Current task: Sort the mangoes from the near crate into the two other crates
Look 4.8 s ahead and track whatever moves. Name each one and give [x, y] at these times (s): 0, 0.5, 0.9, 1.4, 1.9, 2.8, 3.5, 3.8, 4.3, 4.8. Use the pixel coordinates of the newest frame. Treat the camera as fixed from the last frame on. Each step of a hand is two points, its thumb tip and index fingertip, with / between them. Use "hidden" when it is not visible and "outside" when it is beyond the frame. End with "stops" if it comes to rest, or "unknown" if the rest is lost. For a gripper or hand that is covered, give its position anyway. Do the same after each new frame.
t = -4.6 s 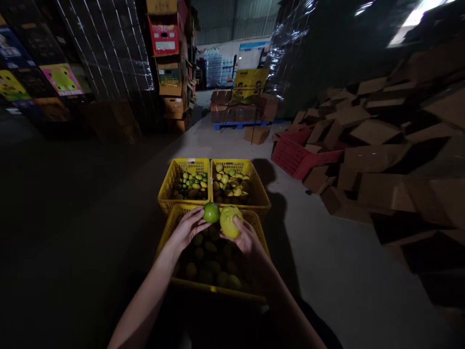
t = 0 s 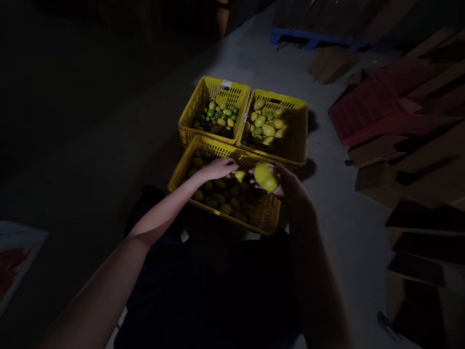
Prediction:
yellow-green mango: [266, 176] [294, 183] [302, 190] [296, 187] [291, 181] [285, 190] [269, 172] [274, 172] [272, 182] [273, 182]
yellow mango with a brown patch: hidden hidden hidden hidden [242, 160] [234, 170] [230, 164] [228, 158] [230, 157] [234, 167]
right hand: [267, 169]/[262, 166] [305, 172]/[297, 169] [310, 177]/[303, 177] [304, 175]/[299, 174] [301, 166]/[297, 170] [293, 172]/[281, 172] [276, 163]/[268, 164] [281, 169]/[279, 163] [281, 160]/[264, 171] [287, 169]/[262, 169]

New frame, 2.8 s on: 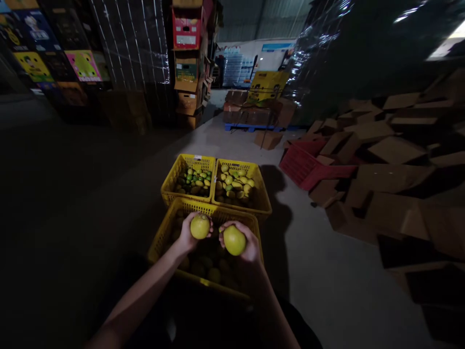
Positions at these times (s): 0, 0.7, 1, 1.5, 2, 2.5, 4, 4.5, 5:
yellow-green mango: [234, 240] [229, 226] [231, 225] [230, 234] [228, 234] [229, 235] hidden hidden hidden
yellow mango with a brown patch: [200, 227] [199, 222] [196, 216] [197, 216] [197, 225] [201, 229] [180, 209] [197, 228] hidden
left hand: [201, 210]/[207, 219] [195, 214]/[206, 213] [191, 207]/[199, 210] [192, 204]/[203, 205] [198, 207]/[204, 213] [202, 211]/[211, 214] [177, 201]/[182, 197] [196, 220]/[201, 223] unknown
right hand: [235, 224]/[228, 225] [233, 217]/[227, 219] [234, 222]/[233, 217] [232, 215]/[223, 225] [233, 222]/[219, 224] [235, 224]/[220, 223] unknown

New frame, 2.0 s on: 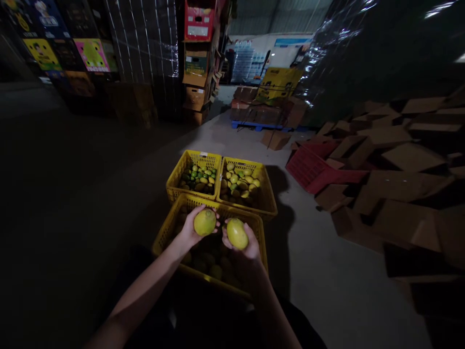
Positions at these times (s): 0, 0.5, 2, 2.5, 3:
yellow mango with a brown patch: [205, 222] [208, 227] [187, 206] [203, 225] hidden
left hand: [206, 204]/[212, 210] [210, 209]/[219, 212] [185, 197]/[189, 194] [202, 217]/[207, 220] unknown

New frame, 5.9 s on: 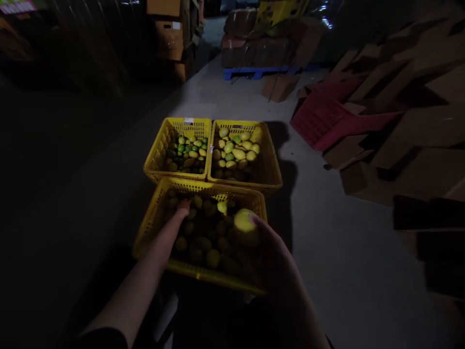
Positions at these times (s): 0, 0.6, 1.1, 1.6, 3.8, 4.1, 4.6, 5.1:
round yellow mango: [246, 226] [254, 227] [227, 234] [227, 238] [222, 226] [231, 216] stops
small light green mango: hidden hidden [157, 189] [193, 222] [188, 209] [192, 208] [199, 210] [198, 207]
right hand: [249, 214]/[240, 215] [254, 214]/[250, 215] [223, 217]/[221, 217] [236, 224]/[226, 221] [216, 223]/[223, 214] [216, 226]/[240, 204] [214, 229]/[239, 207] [236, 235]/[238, 210]

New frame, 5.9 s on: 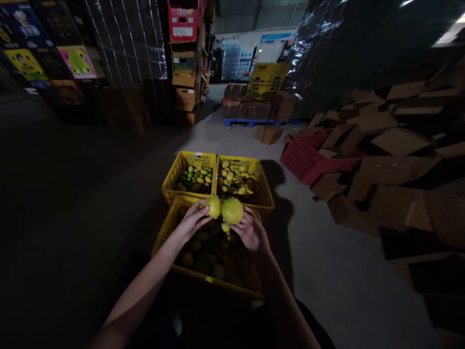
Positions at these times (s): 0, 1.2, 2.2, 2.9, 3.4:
small light green mango: [214, 207] [215, 211] [208, 208] [202, 214] [201, 211]
left hand: [209, 207]/[210, 202] [219, 221]/[216, 203] [203, 206]/[212, 197] [203, 205]/[211, 207] [201, 201]/[209, 204]
right hand: [245, 214]/[243, 208] [226, 224]/[237, 206] [230, 222]/[236, 206] [222, 228]/[229, 208] [222, 227]/[230, 209]

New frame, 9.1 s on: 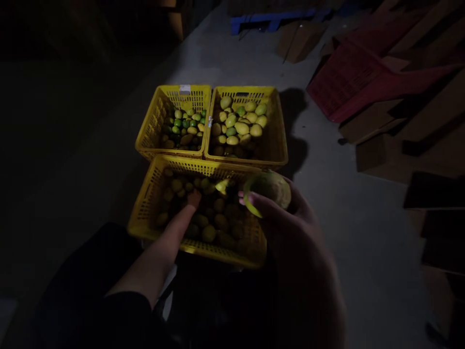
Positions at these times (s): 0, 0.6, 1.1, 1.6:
scarred green mango: [266, 193] [273, 194] [223, 227] [200, 222]
oval yellow-green mango: hidden hidden [161, 207] [173, 207]
right hand: [248, 192]/[258, 174] [264, 188]/[271, 175] [205, 226]/[217, 206] [180, 221]/[197, 200]

